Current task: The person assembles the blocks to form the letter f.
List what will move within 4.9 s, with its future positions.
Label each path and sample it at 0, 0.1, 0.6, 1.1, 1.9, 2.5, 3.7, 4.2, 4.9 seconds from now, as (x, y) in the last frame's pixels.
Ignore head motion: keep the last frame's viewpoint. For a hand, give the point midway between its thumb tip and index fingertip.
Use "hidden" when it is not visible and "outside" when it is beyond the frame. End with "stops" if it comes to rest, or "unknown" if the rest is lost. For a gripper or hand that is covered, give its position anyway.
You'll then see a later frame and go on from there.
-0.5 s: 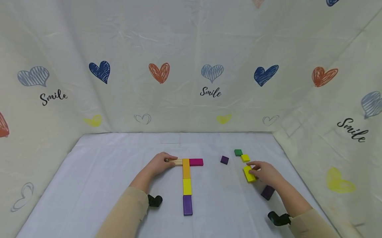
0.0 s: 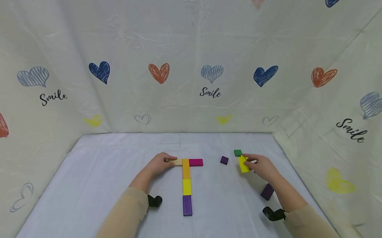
yellow rectangular block: (244, 165) (240, 163) (210, 153) (190, 148) (186, 152) stops
right hand: (248, 160) (245, 158) (215, 149) (195, 145) (190, 149) (190, 151) (192, 148) (208, 151) (248, 168)

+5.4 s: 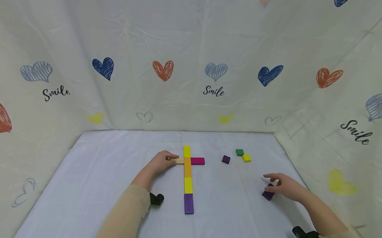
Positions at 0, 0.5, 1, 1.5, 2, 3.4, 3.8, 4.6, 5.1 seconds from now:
purple rectangular block: (269, 192) (269, 192) (266, 187) (263, 180) (251, 168) (200, 139) (194, 139) (191, 140) (190, 140)
right hand: (270, 183) (273, 190) (270, 185) (269, 175) (256, 164) (206, 135) (200, 133) (196, 137) (196, 138)

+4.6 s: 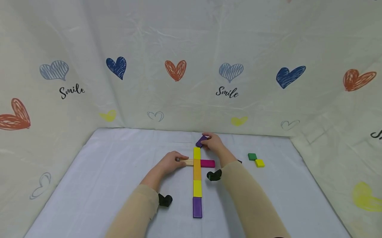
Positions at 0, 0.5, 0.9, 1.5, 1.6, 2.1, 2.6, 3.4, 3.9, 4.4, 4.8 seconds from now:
small purple square block: (240, 161) (240, 161) (240, 161) (240, 161) (240, 161) (240, 161) (240, 161) (237, 162) (233, 155) (224, 147) (217, 140)
right hand: (207, 138) (206, 139) (208, 138) (213, 139) (215, 141) (234, 153) (245, 161) (243, 163) (239, 156) (230, 148) (223, 141)

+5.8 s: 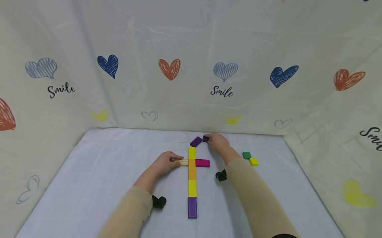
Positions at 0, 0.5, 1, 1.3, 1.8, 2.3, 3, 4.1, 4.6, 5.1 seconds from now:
small green square block: (247, 155) (247, 155) (247, 155) (247, 155) (247, 155) (247, 155) (246, 155) (239, 146) (224, 142) (215, 141)
right hand: (212, 139) (211, 139) (211, 139) (214, 137) (229, 140) (253, 148) (250, 155) (243, 147) (228, 143) (220, 141)

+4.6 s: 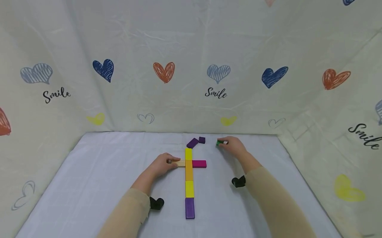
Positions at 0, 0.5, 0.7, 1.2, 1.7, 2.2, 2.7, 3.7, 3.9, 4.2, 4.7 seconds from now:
small green square block: (220, 143) (211, 142) stops
right hand: (224, 143) (215, 142) (215, 142) (214, 142) (214, 142) (216, 140) (232, 144) (254, 163) (254, 163) (253, 163) (249, 159)

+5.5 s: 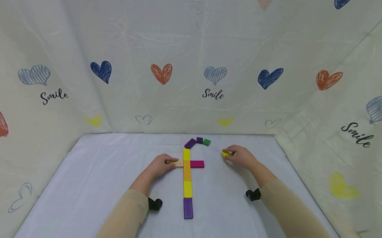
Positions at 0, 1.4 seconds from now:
small yellow square block: (226, 153) (212, 147)
right hand: (229, 155) (216, 148)

